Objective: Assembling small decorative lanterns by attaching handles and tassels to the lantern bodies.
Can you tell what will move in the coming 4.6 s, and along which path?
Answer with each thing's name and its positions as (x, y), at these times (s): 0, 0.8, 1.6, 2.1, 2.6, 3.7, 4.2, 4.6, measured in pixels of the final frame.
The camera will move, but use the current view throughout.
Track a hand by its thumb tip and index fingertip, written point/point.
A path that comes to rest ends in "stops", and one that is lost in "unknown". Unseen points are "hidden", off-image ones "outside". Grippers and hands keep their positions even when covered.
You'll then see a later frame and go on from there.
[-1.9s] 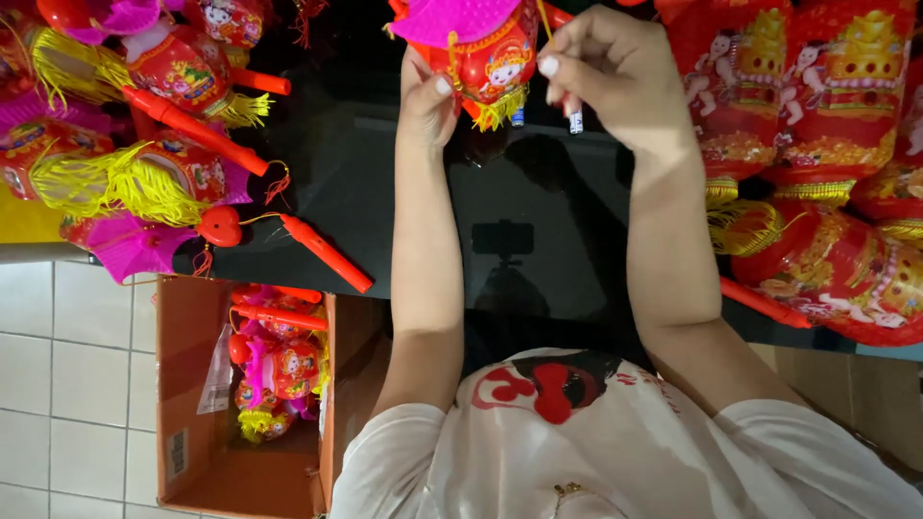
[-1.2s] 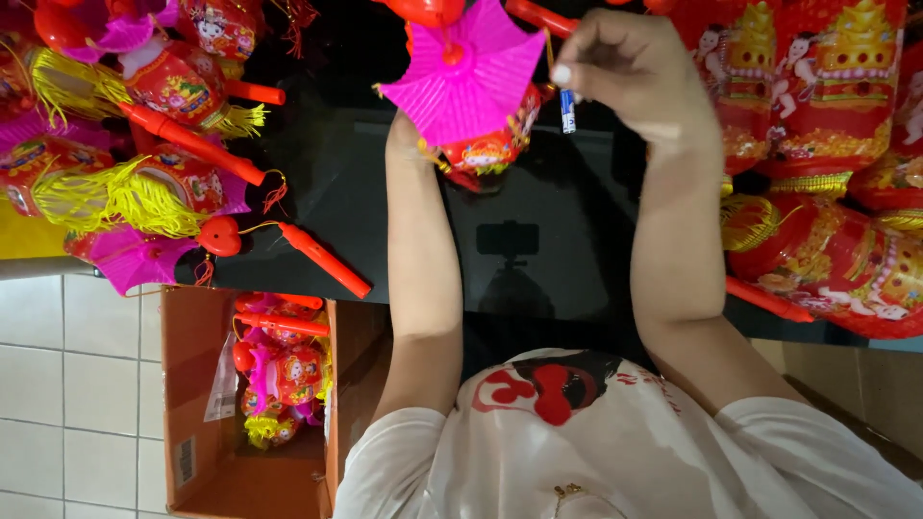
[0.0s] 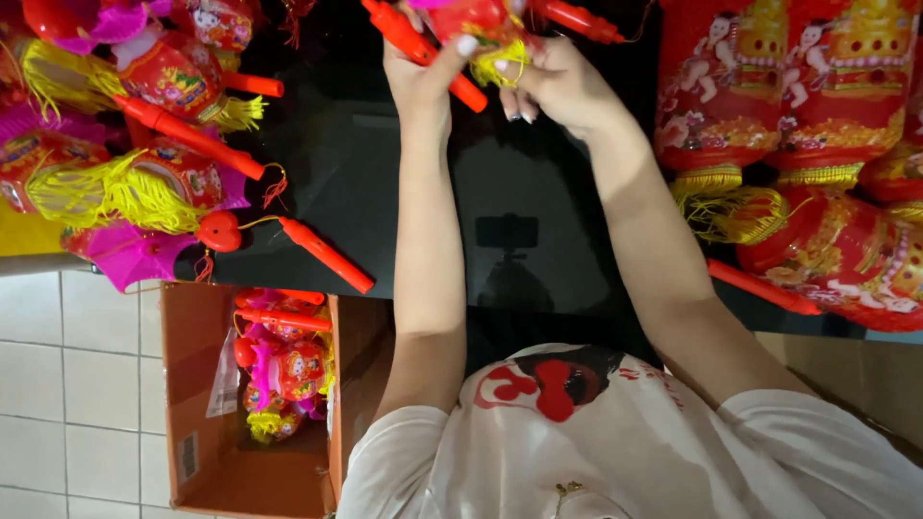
small red lantern with magenta roof and yellow tassel: (473, 17) (462, 21) (450, 27) (419, 47) (424, 88) (504, 27) (481, 32) (474, 32)
red plastic handle tube: (437, 65) (420, 57) (424, 79) (444, 122) (445, 106) (448, 68) (430, 66) (426, 67)
left hand: (466, 41)/(421, 39) (466, 27)/(425, 15) (425, 63)/(414, 24) (381, 86)/(392, 17) (376, 98)/(386, 34) (461, 45)/(439, 56) (464, 60)/(443, 18) (457, 44)/(435, 11)
right hand: (498, 67)/(491, 73) (498, 86)/(474, 84) (487, 109)/(468, 97) (511, 131)/(502, 147) (496, 132)/(472, 146) (509, 51)/outside (559, 6)/outside (517, 83)/(485, 85)

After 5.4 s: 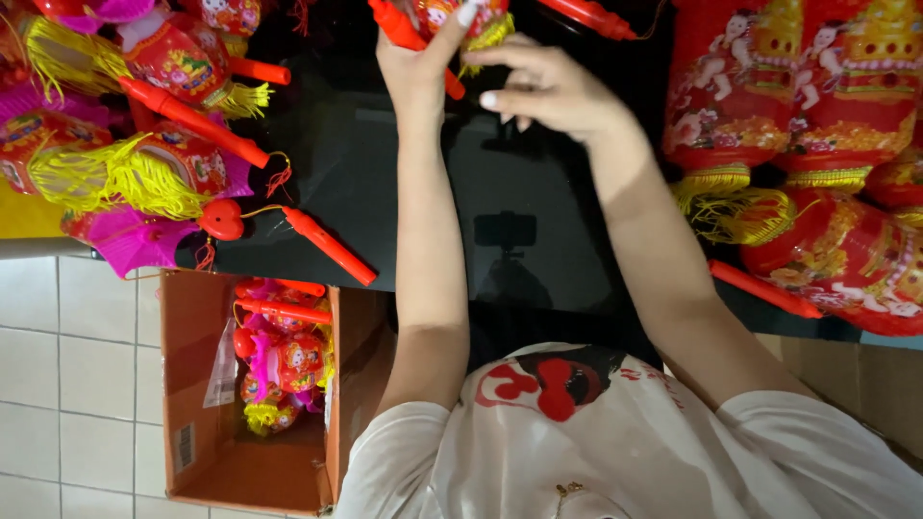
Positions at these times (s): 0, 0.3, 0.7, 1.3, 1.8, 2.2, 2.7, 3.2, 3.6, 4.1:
small red lantern with magenta roof and yellow tassel: (459, 14) outside (561, 70) (590, 180) (584, 184) (600, 246) (613, 225) (567, 208) (533, 200) (587, 193)
red plastic handle tube: (424, 55) (420, 50) (483, 115) (479, 232) (481, 218) (445, 218) (467, 231) (503, 236) (485, 231) (479, 225)
left hand: (460, 12)/outside (469, 16)/outside (536, 110)/(511, 75) (466, 169)/(495, 181) (498, 204)/(495, 177) (483, 291)/(494, 269) (494, 238)/(486, 210) (512, 215)/(498, 206) (524, 216)/(484, 199) (525, 215)/(484, 195)
right hand: (487, 101)/(465, 60) (512, 104)/(499, 103) (551, 130)/(580, 18) (628, 178)/(580, 144) (584, 207)/(585, 149) (567, 241)/(631, 271) (624, 261)/(657, 168) (617, 170)/(525, 189) (597, 190)/(589, 143) (645, 186)/(593, 147)

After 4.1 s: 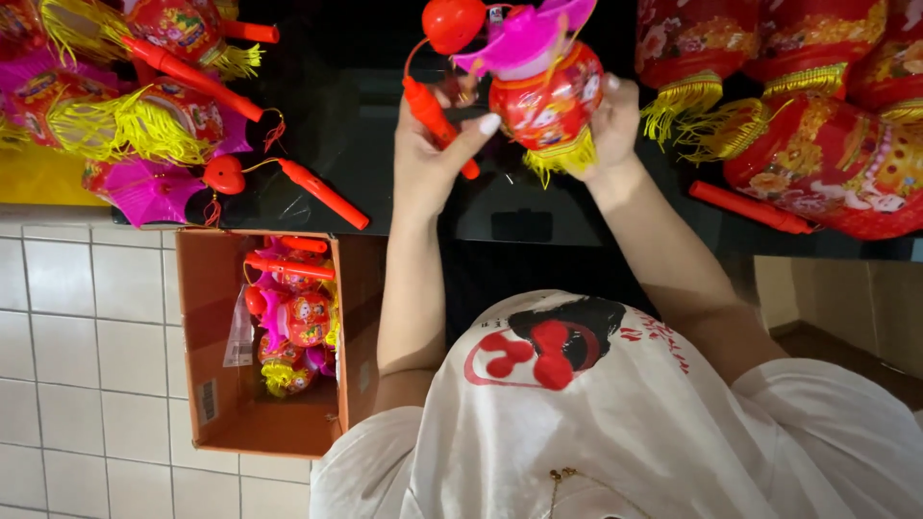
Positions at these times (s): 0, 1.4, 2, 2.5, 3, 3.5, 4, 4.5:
small red lantern with magenta roof and yellow tassel: (545, 94) (446, 52) (435, 23) outside outside outside outside outside
red plastic handle tube: (447, 137) (417, 113) (473, 101) (523, 14) (516, 25) (499, 30) (500, 23) outside
left hand: (489, 123)/(450, 108) (459, 70)/(411, 55) (410, 51)/(420, 42) (480, 1)/outside (448, 15)/outside (453, 13)/outside (454, 8)/outside outside
right hand: (598, 78)/(548, 47) (544, 60)/(550, 49) (495, 148)/(495, 88) (561, 13)/outside (538, 38)/(550, 4) (539, 40)/(539, 32) (542, 31)/(534, 18) (535, 26)/(550, 20)

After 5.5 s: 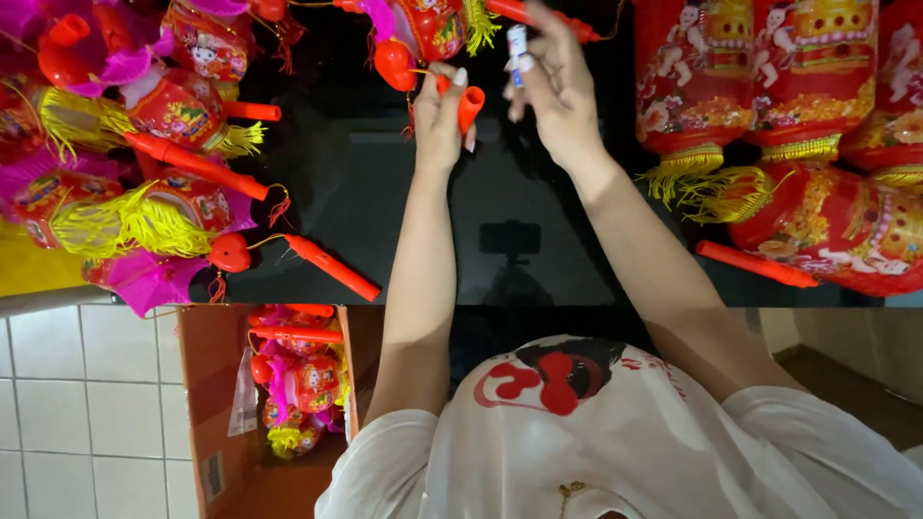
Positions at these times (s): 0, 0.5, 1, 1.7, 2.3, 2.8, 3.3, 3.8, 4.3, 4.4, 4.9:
red plastic handle tube: (469, 110) (471, 112) (470, 114) (474, 113) (477, 114) (479, 115) (513, 116) (513, 112) (514, 107) (515, 118) (515, 124)
blue and white battery: (516, 55) (484, 102) hidden hidden hidden hidden hidden hidden hidden hidden hidden
blue and white battery: hidden hidden hidden (511, 86) (494, 96) (485, 79) (486, 88) hidden hidden hidden hidden
left hand: (459, 75)/(457, 88) (465, 76)/(462, 96) (464, 77)/(460, 95) (469, 77)/(466, 97) (472, 78)/(466, 100) (468, 86)/(476, 84) (468, 74)/(474, 65) (488, 87)/(485, 72) (489, 89)/(491, 59) stops
right hand: (519, 66)/(527, 23) (490, 105)/(494, 92) (491, 104)/(496, 66) (526, 84)/(532, 71) (506, 101)/(509, 86) (484, 114)/(489, 91) (505, 120)/(511, 100) (505, 115)/(509, 90) (501, 119)/(514, 106) (511, 112)/(507, 111) (519, 102)/(502, 101)

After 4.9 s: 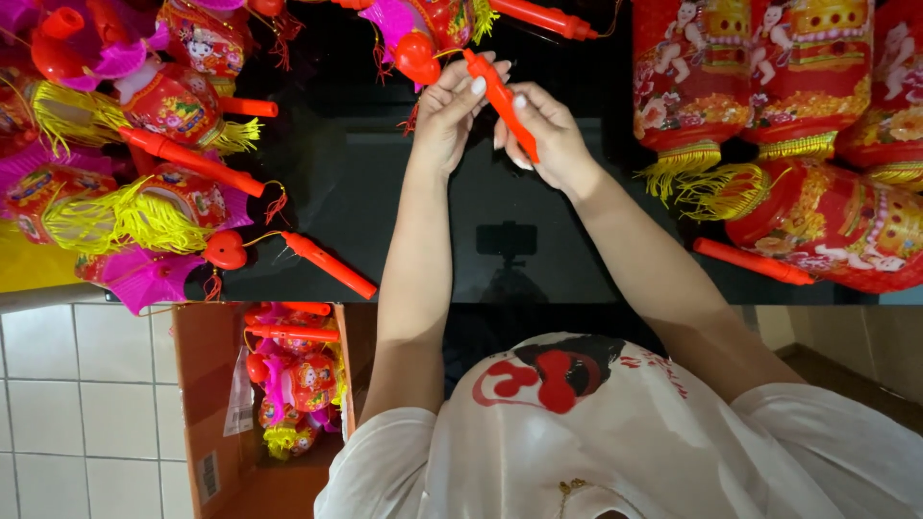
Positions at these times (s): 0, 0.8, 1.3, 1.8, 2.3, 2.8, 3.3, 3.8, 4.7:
small red lantern with magenta roof and yellow tassel: (440, 20) (437, 16) (438, 11) (444, 11) (447, 19) (446, 79) (555, 274) (517, 253) (516, 114)
red plastic handle tube: (513, 121) (514, 121) (518, 123) (519, 131) (503, 107) (522, 137) (647, 207) (613, 186) (585, 127)
left hand: (486, 87)/(490, 62) (483, 89)/(484, 66) (482, 95)/(486, 68) (490, 101)/(497, 66) (491, 99)/(491, 68) (508, 142)/(503, 102) (401, 306)/(393, 253) (497, 282)/(504, 212) (489, 110)/(508, 106)
right hand: (517, 99)/(500, 99) (511, 106)/(503, 107) (509, 109)/(502, 109) (511, 109)/(500, 121) (498, 115)/(499, 96) (512, 161)/(521, 131) (657, 186)/(627, 159) (631, 162)/(597, 163) (595, 99)/(571, 106)

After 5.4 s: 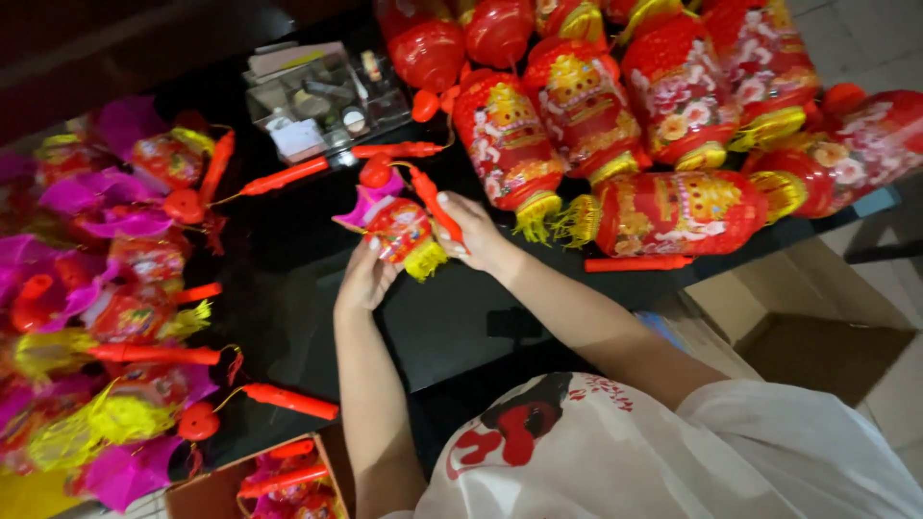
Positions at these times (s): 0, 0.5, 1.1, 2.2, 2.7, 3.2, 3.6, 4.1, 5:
small red lantern with magenta roof and yellow tassel: (397, 229) (391, 227) (392, 231) (434, 337) (425, 325) (382, 265) (386, 262) (410, 280) (420, 312)
red plastic handle tube: (441, 215) (441, 219) (436, 213) (473, 303) (467, 303) (441, 248) (443, 249) (450, 265) (459, 280)
left hand: (375, 238)/(392, 220) (370, 237)/(390, 218) (368, 243)/(385, 219) (406, 344)/(393, 300) (399, 323)/(392, 286) (345, 277)/(385, 249) (341, 260)/(392, 239) (412, 304)/(391, 258) (437, 348)/(407, 289)
right hand: (439, 196)/(435, 209) (434, 199)/(434, 211) (434, 196)/(431, 208) (522, 339)/(471, 336) (474, 303)/(454, 301) (432, 227)/(422, 218) (435, 231)/(426, 222) (443, 272)/(434, 241) (456, 292)/(442, 274)

